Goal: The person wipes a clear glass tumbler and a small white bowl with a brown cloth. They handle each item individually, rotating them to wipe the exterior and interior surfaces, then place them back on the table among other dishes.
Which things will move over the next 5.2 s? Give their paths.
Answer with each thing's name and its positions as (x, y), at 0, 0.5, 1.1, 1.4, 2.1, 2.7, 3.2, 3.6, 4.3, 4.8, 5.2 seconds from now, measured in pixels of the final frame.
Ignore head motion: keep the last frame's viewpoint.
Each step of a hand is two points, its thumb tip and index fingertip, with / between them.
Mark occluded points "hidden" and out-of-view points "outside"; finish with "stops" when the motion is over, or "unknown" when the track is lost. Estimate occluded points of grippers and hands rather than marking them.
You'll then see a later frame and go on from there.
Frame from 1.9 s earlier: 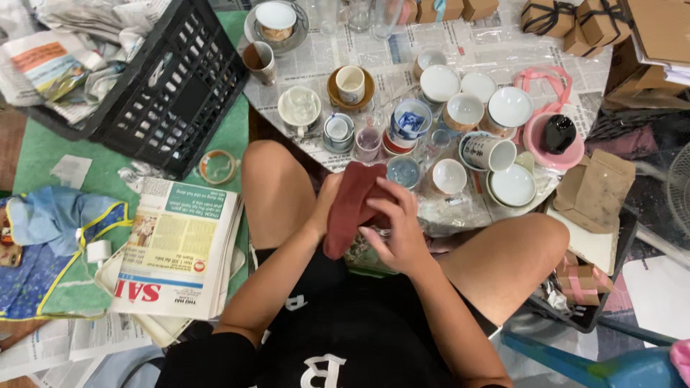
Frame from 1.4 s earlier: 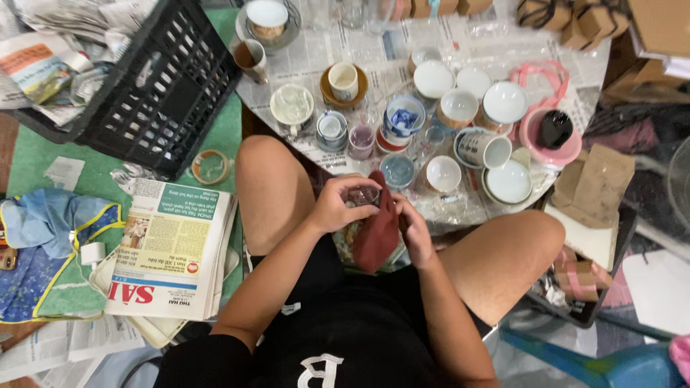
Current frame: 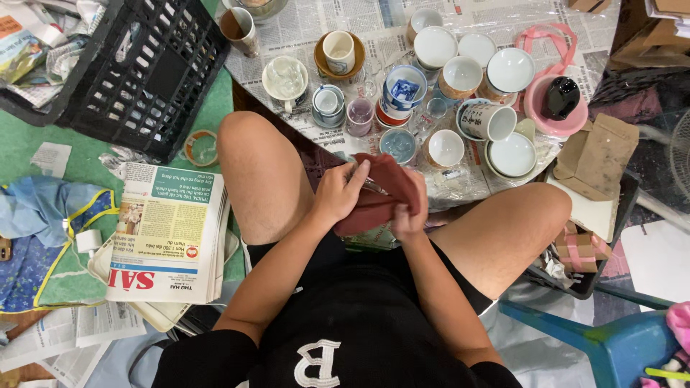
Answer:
reddish-brown cloth: (386, 194) (427, 182) (396, 204) (395, 205) (399, 199) (399, 205) (391, 195) (398, 194) (396, 195) stops
small clear glass tumbler: (364, 181) (373, 182) (375, 190) (378, 192) (372, 193) (377, 195) (365, 187) (371, 188) (373, 187) (374, 195) (376, 198)
left hand: (367, 164)/(358, 181) (360, 164)/(355, 182) (386, 193)/(378, 176) (390, 203)/(380, 178) (386, 192)/(379, 192) (385, 210)/(387, 183) (374, 183)/(361, 195) (382, 197)/(371, 189) (380, 189)/(371, 182) (381, 195)/(360, 206) (384, 215)/(377, 183)
right hand: (401, 201)/(408, 173) (437, 211)/(441, 176) (420, 180)/(404, 183) (416, 176)/(401, 182) (424, 188)/(411, 187) (423, 175)/(405, 177) (417, 183)/(405, 181) (424, 180)/(409, 180) (424, 175)/(409, 173) (424, 184)/(409, 183) (429, 179)/(411, 177)

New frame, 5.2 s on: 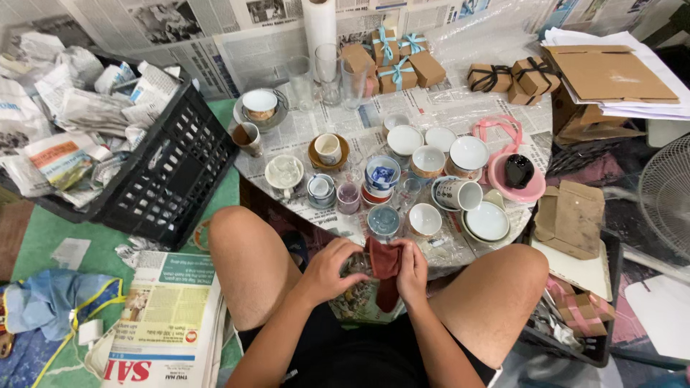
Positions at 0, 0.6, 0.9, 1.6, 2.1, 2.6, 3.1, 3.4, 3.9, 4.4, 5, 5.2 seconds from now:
reddish-brown cloth: (385, 267) (379, 267) (381, 262) (385, 256) (365, 284) (370, 259) (374, 281) (375, 289) (386, 261) (386, 261) (384, 265) (381, 268)
small clear glass tumbler: (360, 264) (355, 261) (356, 259) (361, 253) (356, 254) (355, 252) (354, 255) (359, 261) (361, 248) (369, 260) (365, 252) (367, 254)
left hand: (369, 280)/(360, 251) (362, 260)/(357, 267) (369, 274)/(360, 249) (367, 261)/(368, 242) (359, 256)/(366, 239) (371, 258)/(363, 237) (372, 262)/(360, 244) (369, 271)/(373, 247) (367, 257)/(361, 236) (366, 255)/(357, 263) (366, 256)/(358, 249) (371, 265)/(361, 241)
right hand: (409, 245)/(393, 246) (398, 249)/(386, 249) (401, 245)/(388, 246) (409, 243)/(397, 234) (357, 273)/(354, 265) (360, 270)/(364, 254) (358, 273)/(363, 261) (365, 283)/(363, 277) (404, 243)/(395, 229) (398, 254)/(395, 238) (398, 246)/(388, 240) (404, 237)/(387, 234)

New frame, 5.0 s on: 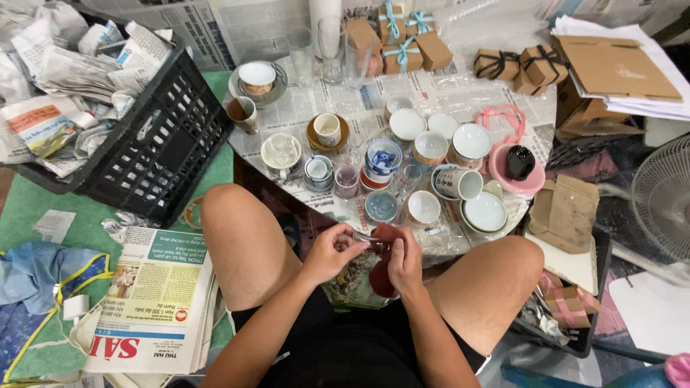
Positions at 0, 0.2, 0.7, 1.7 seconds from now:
right hand: (399, 238)/(389, 232) (406, 229)/(388, 226) (406, 239)/(393, 229) (419, 248)/(400, 238)

